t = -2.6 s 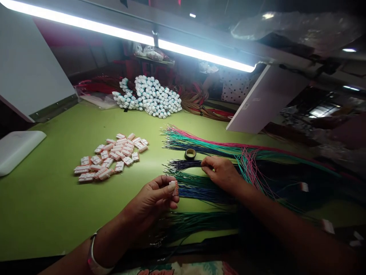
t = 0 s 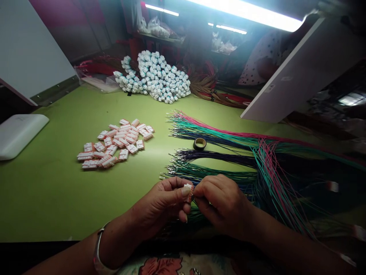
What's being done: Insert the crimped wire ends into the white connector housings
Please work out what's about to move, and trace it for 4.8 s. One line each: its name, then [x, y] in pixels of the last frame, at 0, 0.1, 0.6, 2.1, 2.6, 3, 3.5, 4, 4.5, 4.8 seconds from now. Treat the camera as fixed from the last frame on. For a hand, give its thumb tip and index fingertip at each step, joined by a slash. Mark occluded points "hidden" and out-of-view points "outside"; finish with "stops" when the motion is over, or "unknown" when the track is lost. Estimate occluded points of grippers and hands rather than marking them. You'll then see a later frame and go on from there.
white and orange connector housing: [188, 192] [188, 191] [187, 190] hidden hidden hidden [185, 184] stops
dark purple crimped wire: [195, 194] [194, 193] [197, 192] [195, 184] hidden hidden hidden hidden hidden hidden
dark blue crimped wire: hidden hidden hidden hidden hidden hidden hidden [215, 133] [198, 146] [202, 171]
right hand: [197, 197]/[198, 202] [198, 196]/[198, 202] [201, 194]/[203, 202] [196, 186]/[195, 186] [215, 161]/[211, 160] [228, 133]/[224, 134] [211, 136]/[212, 136] [217, 135]/[216, 137] [201, 148]/[199, 151] [204, 173]/[204, 178]

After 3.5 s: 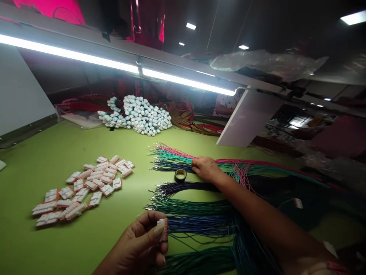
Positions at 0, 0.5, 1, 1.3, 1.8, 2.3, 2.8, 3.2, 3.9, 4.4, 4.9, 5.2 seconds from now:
white and orange connector housing: [163, 229] [163, 231] [163, 231] [165, 231] [168, 231] [169, 231] [169, 233] [170, 233] [170, 233] [171, 234] [169, 231] [166, 224]
dark blue crimped wire: hidden [195, 164] [176, 183] [180, 211] [178, 222] [178, 220] [178, 219] [177, 222] [178, 223] [179, 224] [177, 222] hidden
left hand: [168, 223]/[165, 222] [168, 223]/[166, 223] [167, 223]/[167, 222] [168, 224]/[169, 221] [170, 225]/[173, 222] [171, 228]/[173, 224] [173, 228]/[173, 225] [175, 230]/[172, 229] [176, 229]/[173, 230] [175, 229]/[173, 229] [173, 224]/[172, 224] [171, 219]/[169, 217]
right hand: [192, 167]/[193, 166] [197, 166]/[197, 168] [180, 185]/[179, 187] [183, 212]/[183, 218] [181, 222]/[180, 229] [180, 221]/[184, 231] [181, 221]/[186, 232] [179, 223]/[183, 234] [180, 225]/[181, 233] [182, 225]/[183, 233] [179, 223]/[181, 229] [195, 175]/[195, 176]

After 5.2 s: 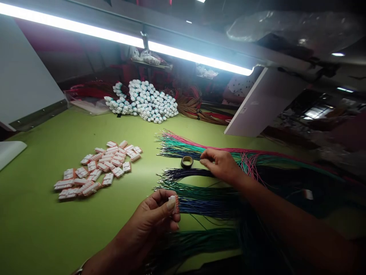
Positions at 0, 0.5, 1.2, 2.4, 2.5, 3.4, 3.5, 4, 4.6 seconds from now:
turquoise crimped wire: hidden hidden [200, 144] [221, 172] [222, 170] [222, 173] stops
right hand: [201, 161]/[201, 162] [200, 152]/[203, 150] [201, 147]/[200, 146] [182, 182]/[174, 185] [185, 182]/[177, 186] [191, 201]/[190, 202] [192, 202]/[193, 206] [191, 202]/[192, 205] [189, 198]/[194, 206]

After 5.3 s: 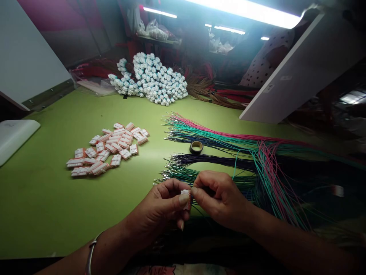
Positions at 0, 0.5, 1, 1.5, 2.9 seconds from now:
white and orange connector housing: [186, 199] [184, 196] [184, 198] [184, 196] [179, 189]
turquoise crimped wire: [236, 163] [234, 162] [233, 162] [239, 158] [226, 169]
left hand: [190, 194]/[189, 193] [190, 193]/[187, 192] [190, 195]/[188, 194] [189, 192]/[188, 192] [183, 182]/[182, 182]
right hand: [195, 190]/[201, 200] [198, 190]/[202, 199] [197, 192]/[199, 200] [195, 191]/[198, 198] [209, 128]/[210, 125]

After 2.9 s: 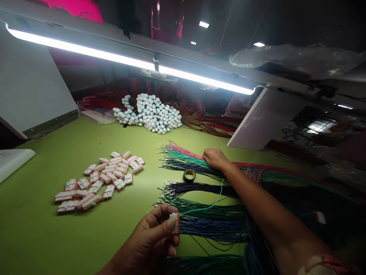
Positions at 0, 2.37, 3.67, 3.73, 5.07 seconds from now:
white and orange connector housing: [174, 223] [173, 226] [178, 229] [178, 229] [178, 234]
turquoise crimped wire: [217, 200] hidden [220, 192] stops
pink crimped wire: [204, 157] [185, 193] [188, 221] [188, 222] [185, 223]
left hand: [179, 215]/[177, 215] [174, 222]/[173, 221] [182, 225]/[181, 222] [182, 226]/[181, 223] [183, 228]/[181, 227]
right hand: [202, 156]/[203, 153] [185, 199]/[185, 204] [191, 222]/[193, 230] [191, 222]/[193, 230] [188, 224]/[193, 234]

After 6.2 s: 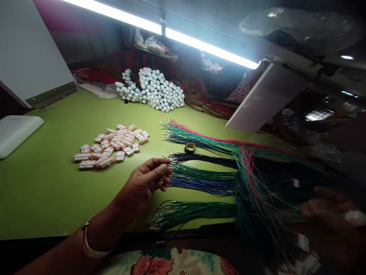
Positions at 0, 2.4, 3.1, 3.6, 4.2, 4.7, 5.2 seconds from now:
white and orange connector housing: hidden hidden [167, 204] [173, 208] [173, 210] [174, 215] [176, 213]
dark green crimped wire: hidden [176, 225] [183, 215] [182, 218] [181, 221] stops
right hand: [313, 206]/[303, 192] [182, 227]/[182, 234] [186, 216]/[186, 222] [187, 220]/[187, 229] [188, 224]/[185, 232] [188, 227]/[186, 239] [186, 224]/[184, 234]

